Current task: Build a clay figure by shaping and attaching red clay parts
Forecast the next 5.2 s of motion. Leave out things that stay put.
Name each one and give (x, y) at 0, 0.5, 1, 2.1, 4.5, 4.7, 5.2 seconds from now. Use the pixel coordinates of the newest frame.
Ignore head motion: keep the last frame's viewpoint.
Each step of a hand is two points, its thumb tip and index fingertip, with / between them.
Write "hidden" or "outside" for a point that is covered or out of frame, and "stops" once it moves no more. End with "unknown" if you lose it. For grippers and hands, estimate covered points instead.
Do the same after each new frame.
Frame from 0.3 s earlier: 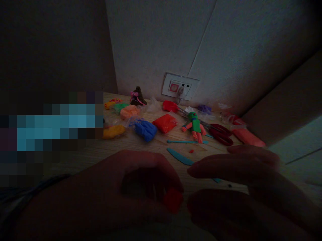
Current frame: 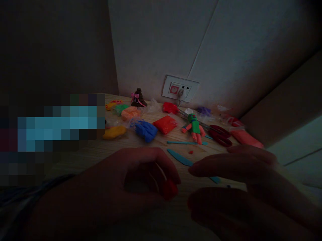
red clay block with blue dot: (169, 190) (170, 183) (159, 157) hidden (178, 190) (178, 187) (178, 179)
left hand: (176, 204)/(175, 189) (176, 197)/(173, 180) (161, 149)/(164, 154) unknown
right hand: (200, 223)/(198, 208) (193, 203)/(183, 191) (187, 163)/(174, 169) (180, 162)/(174, 174) unknown

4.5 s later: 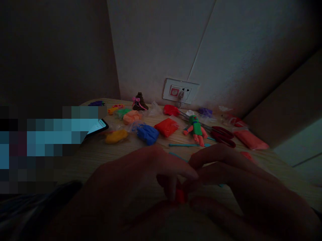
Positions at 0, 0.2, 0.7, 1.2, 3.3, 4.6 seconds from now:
red clay block with blue dot: (181, 195) (181, 192) (180, 184) (181, 186) (189, 204) (184, 196)
left hand: (176, 190)/(192, 183) (188, 188)/(199, 162) (180, 188)/(185, 163) (188, 194)/(189, 171) (195, 216)/(196, 180) (187, 215)/(187, 172)

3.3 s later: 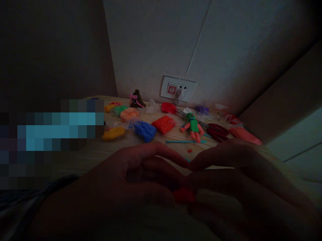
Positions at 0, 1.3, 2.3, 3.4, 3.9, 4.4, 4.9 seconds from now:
red clay block with blue dot: (184, 195) (179, 188) (174, 186) hidden (175, 184) stops
left hand: (189, 206)/(191, 173) (182, 206)/(183, 166) (146, 161)/(158, 164) (173, 189)/(167, 172) unknown
right hand: (176, 199)/(171, 184) (179, 177)/(172, 185) (178, 182)/(172, 187) (173, 185)/(167, 189) (180, 185)/(176, 209) unknown

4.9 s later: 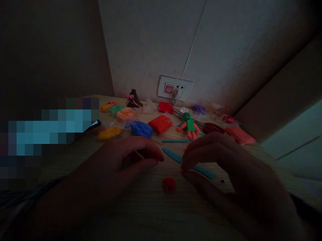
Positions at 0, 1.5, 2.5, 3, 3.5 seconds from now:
red clay block with blue dot: (170, 185) (170, 185) (170, 185) (170, 184) (173, 180)
small tapered red clay scrap: (158, 161) (148, 156) stops
left hand: (155, 160)/(158, 168) (174, 213)/(171, 232) (157, 164)/(153, 176) (154, 169)/(157, 185) (153, 169)/(154, 186)
right hand: (186, 162)/(182, 177) (171, 195)/(168, 200) (174, 188)/(167, 192) (176, 179)/(169, 190) (178, 176)/(168, 185)

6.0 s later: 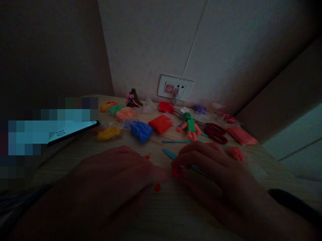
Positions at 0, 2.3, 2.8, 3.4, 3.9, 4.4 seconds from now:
red clay block with blue dot: (178, 171) (170, 177) stops
blue plastic clay knife: (194, 168) (180, 192) (179, 198) (183, 177) (176, 163) (173, 158)
right hand: (188, 168)/(175, 176) (200, 187)/(192, 208) (192, 199)/(186, 216) (190, 175)/(201, 204) (181, 159)/(176, 171) (177, 156)/(171, 168)

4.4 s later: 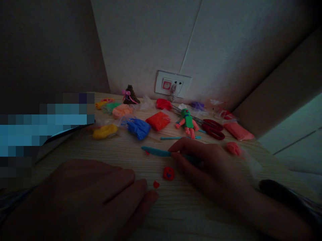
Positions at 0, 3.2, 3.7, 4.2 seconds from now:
blue plastic clay knife: (171, 155) (176, 167) stops
right hand: (175, 153)/(169, 165) (185, 151)/(181, 164) (186, 150)/(179, 163) (185, 153)/(179, 165)

